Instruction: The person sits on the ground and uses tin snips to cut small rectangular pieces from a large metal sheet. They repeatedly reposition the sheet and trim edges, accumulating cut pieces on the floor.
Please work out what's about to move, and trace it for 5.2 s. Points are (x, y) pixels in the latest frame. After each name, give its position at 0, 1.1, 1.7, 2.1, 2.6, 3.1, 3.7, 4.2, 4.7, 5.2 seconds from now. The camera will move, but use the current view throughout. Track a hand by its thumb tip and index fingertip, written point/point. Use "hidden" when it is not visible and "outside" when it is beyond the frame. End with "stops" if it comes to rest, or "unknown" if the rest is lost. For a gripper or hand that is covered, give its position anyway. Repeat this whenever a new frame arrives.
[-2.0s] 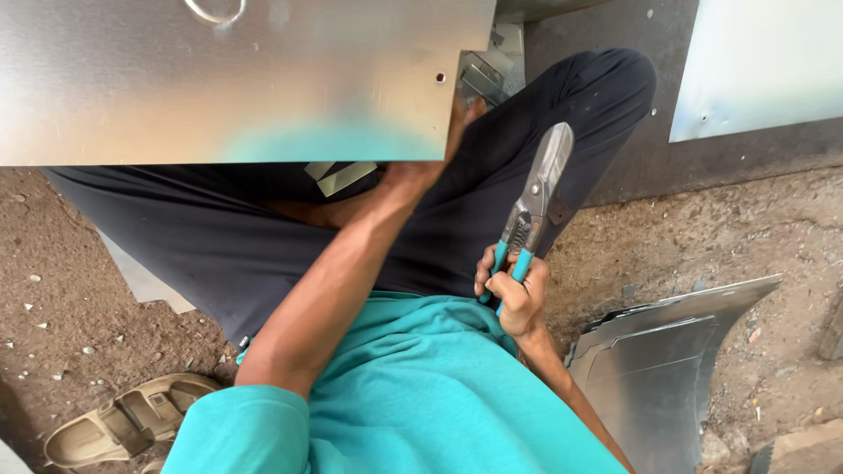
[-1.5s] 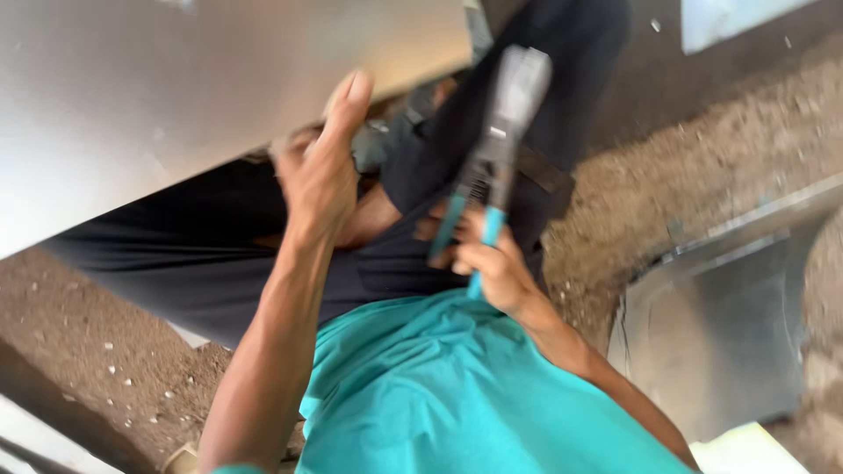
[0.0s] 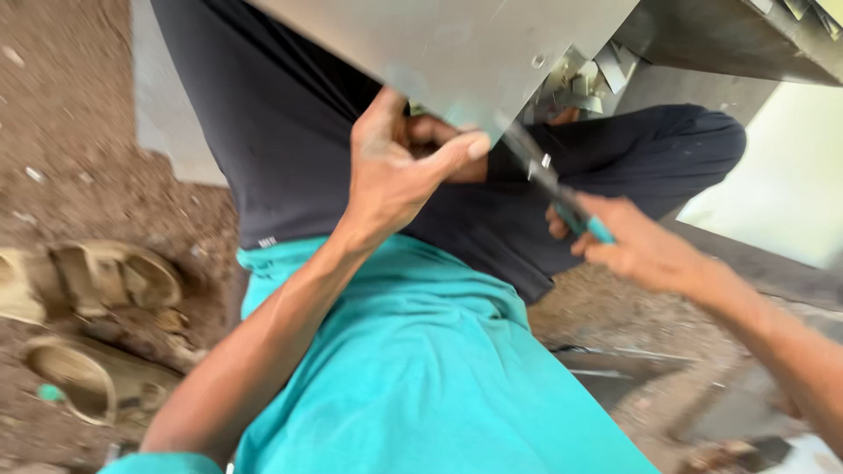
tin snips with teal handles: (545, 178) (540, 165) (573, 196) (554, 187) (547, 197) (565, 159) (538, 140) (589, 170) (600, 205) (484, 124)
large notched metal sheet with ring mark: (441, 46) (454, 40) outside (501, 7) outside (484, 2) outside outside outside outside
left hand: (476, 139)/(449, 91) (429, 136)/(434, 99) (590, 102)/(580, 93) (600, 111)/(602, 96) outside (498, 52)/(506, 50) (563, 65)/(556, 54) (612, 63)/(581, 75) outside outside
right hand: (590, 251)/(553, 220) (589, 226)/(579, 217) (520, 265)/(506, 233) (508, 254)/(500, 247) (542, 271)/(524, 246) (576, 239)/(561, 220) (467, 219)/(464, 201) (568, 240)/(570, 234) (549, 244)/(543, 230) (535, 216)/(506, 179)

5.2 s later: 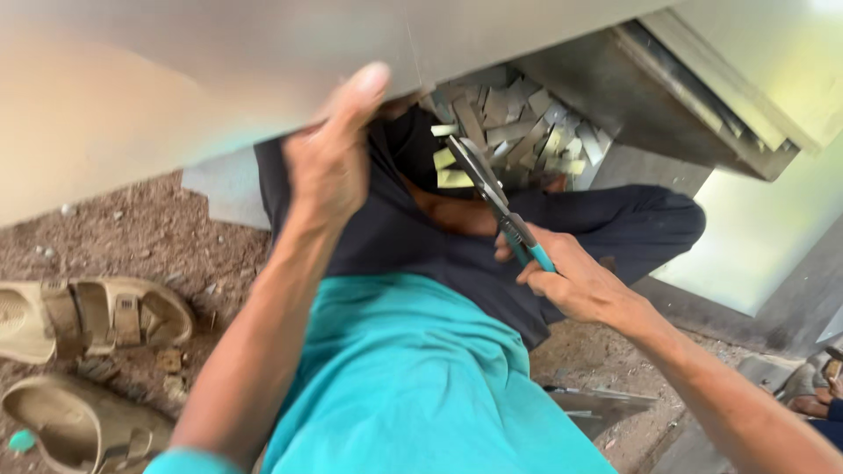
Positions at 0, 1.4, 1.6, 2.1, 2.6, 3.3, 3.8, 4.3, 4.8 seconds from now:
tin snips with teal handles: (498, 204) (532, 166) (537, 243) (521, 312) stops
large notched metal sheet with ring mark: (263, 66) (283, 76) (291, 75) (213, 50) (463, 95) (464, 29) (459, 33) (448, 46) (526, 68)
small dark rectangular metal template: (598, 277) (598, 277) (598, 277) (591, 271) (596, 194) (608, 161) (615, 139) (580, 238) (554, 308)
left hand: (381, 85)/(381, 58) (463, 102)/(463, 82) (519, 115)/(502, 99) (30, 155)/(20, 172) (488, 180)/(476, 204) (501, 171)/(484, 209) (494, 174)/(482, 198) (492, 171)/(477, 195) (481, 133)/(477, 138)
right hand: (532, 276)/(506, 243) (548, 239)/(559, 222) (553, 303)/(563, 282) (576, 277)/(608, 267) (609, 223)/(626, 217) (593, 220)/(580, 208) (654, 162)/(664, 146) (649, 156)/(637, 149) (521, 352)/(547, 320)

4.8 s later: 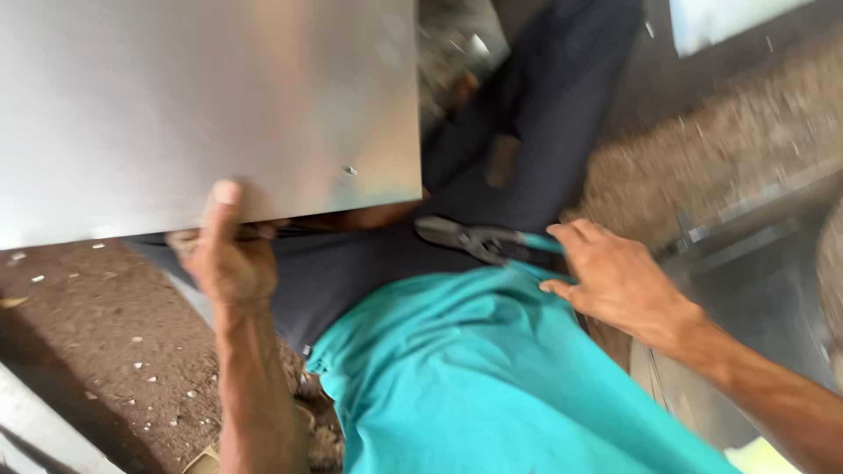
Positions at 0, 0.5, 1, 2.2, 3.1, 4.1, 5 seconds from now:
tin snips with teal handles: (485, 242) (562, 218) (525, 170) (325, 212) (297, 215) (420, 153) (280, 171)
large notched metal sheet with ring mark: (211, 108) (325, 87) (347, 90) (196, 148) (195, 148) (204, 132) (126, 216)
left hand: (241, 185)/(247, 189) (479, 85)/(479, 84) (483, 105)/(477, 101) (230, 233)/(236, 224) (249, 236)/(262, 239) (275, 184)/(278, 177) (161, 285)/(154, 257)
right hand: (536, 273)/(541, 223) (560, 266)/(546, 256) (535, 249)/(511, 233) (413, 237)/(379, 221) (378, 231)/(369, 221) (500, 175)/(466, 165) (352, 145)/(348, 149)

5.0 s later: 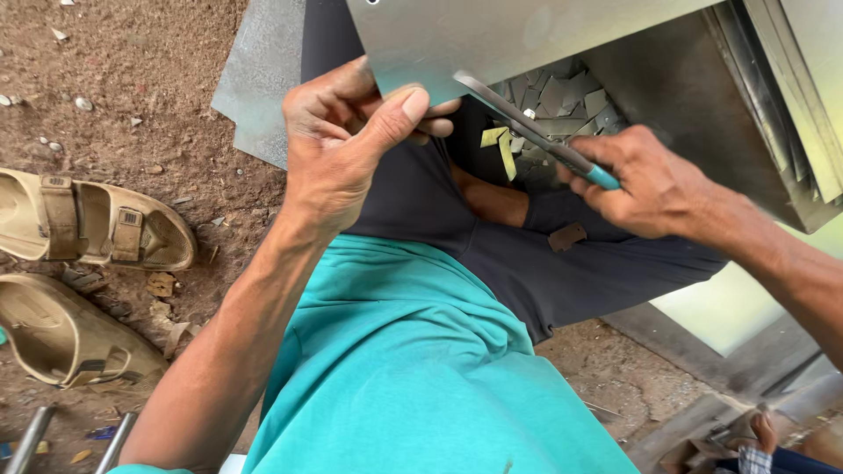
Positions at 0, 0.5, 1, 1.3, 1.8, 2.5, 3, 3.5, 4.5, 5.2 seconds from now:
tin snips with teal handles: (537, 134) (555, 227) (520, 274) (516, 273) (542, 260) (544, 183) (597, 122) (598, 113) (574, 133) (505, 154)
large notched metal sheet with ring mark: (494, 33) (435, 30) (486, 105) (484, 106) (482, 104) (434, 22) (462, 34) (426, 53) (444, 57) (428, 48)
left hand: (417, 103)/(429, 69) (512, 140)/(507, 114) (625, 244)/(616, 236) (616, 242)/(608, 234) (618, 239)/(611, 230) (493, 93)/(458, 52) (517, 73)/(526, 56) (507, 78)/(505, 71) (498, 77)/(500, 67) (491, 80)/(483, 82)
right hand: (587, 185)/(568, 176) (573, 306)/(535, 279) (520, 332)/(521, 281) (520, 333)/(521, 284) (528, 311)/(524, 293) (544, 255)/(533, 244) (622, 203)/(596, 172) (629, 186)/(606, 168) (617, 207)/(594, 184) (492, 231)/(485, 207)

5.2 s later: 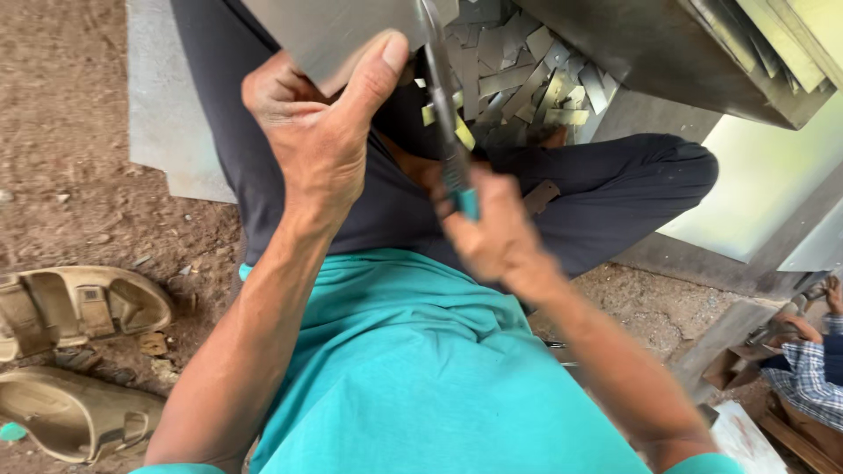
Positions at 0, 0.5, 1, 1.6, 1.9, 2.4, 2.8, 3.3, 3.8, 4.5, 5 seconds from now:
tin snips with teal handles: (448, 125) (417, 141) (483, 232) (474, 217) stops
large notched metal sheet with ring mark: (340, 29) (279, 123) hidden hidden outside outside hidden hidden outside stops
large plain metal sheet: (757, 182) (757, 182) (757, 182) (757, 182) (757, 182) (757, 182) (757, 182) (757, 182) (750, 221) outside outside
left hand: (385, 57)/(381, 60) (327, 76)/(318, 60) outside outside outside outside unknown
right hand: (453, 212)/(441, 188) (452, 230)/(433, 202) (508, 279)/(508, 244) (607, 124)/(601, 128) (632, 232)/(622, 231) (625, 211)/(603, 188) outside outside (719, 237)/(707, 250) (833, 271)/(827, 264) (654, 418)/(648, 408)

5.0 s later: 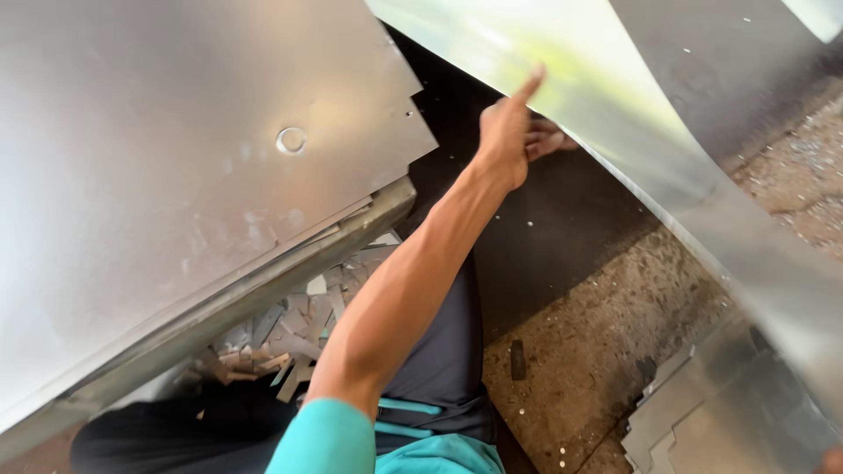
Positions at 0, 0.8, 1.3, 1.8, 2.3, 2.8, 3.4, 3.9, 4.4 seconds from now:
large plain metal sheet: (645, 138) (515, 234) (238, 266) (192, 299) (188, 261) (255, 144) (195, 166) stops
large plain metal sheet: (819, 16) (819, 16) (819, 16) (819, 16) (819, 16) (583, 139) (732, 88) (650, 209) (588, 264)
left hand: (540, 66)/(547, 96) (403, 239)/(397, 197) (236, 421)/(236, 458) (225, 406)/(234, 412) (325, 264)/(351, 240) (311, 271)/(307, 214) (521, 191)/(508, 179) (536, 114)/(534, 97) (480, 130)/(469, 52)
right hand: (801, 385)/(787, 375) (629, 393)/(625, 395) (607, 334)/(607, 330) (516, 234)/(514, 236) (496, 300)/(494, 296) (583, 165)/(589, 188) (765, 119)/(751, 106) (727, 398)/(721, 395) (642, 384)/(637, 384)

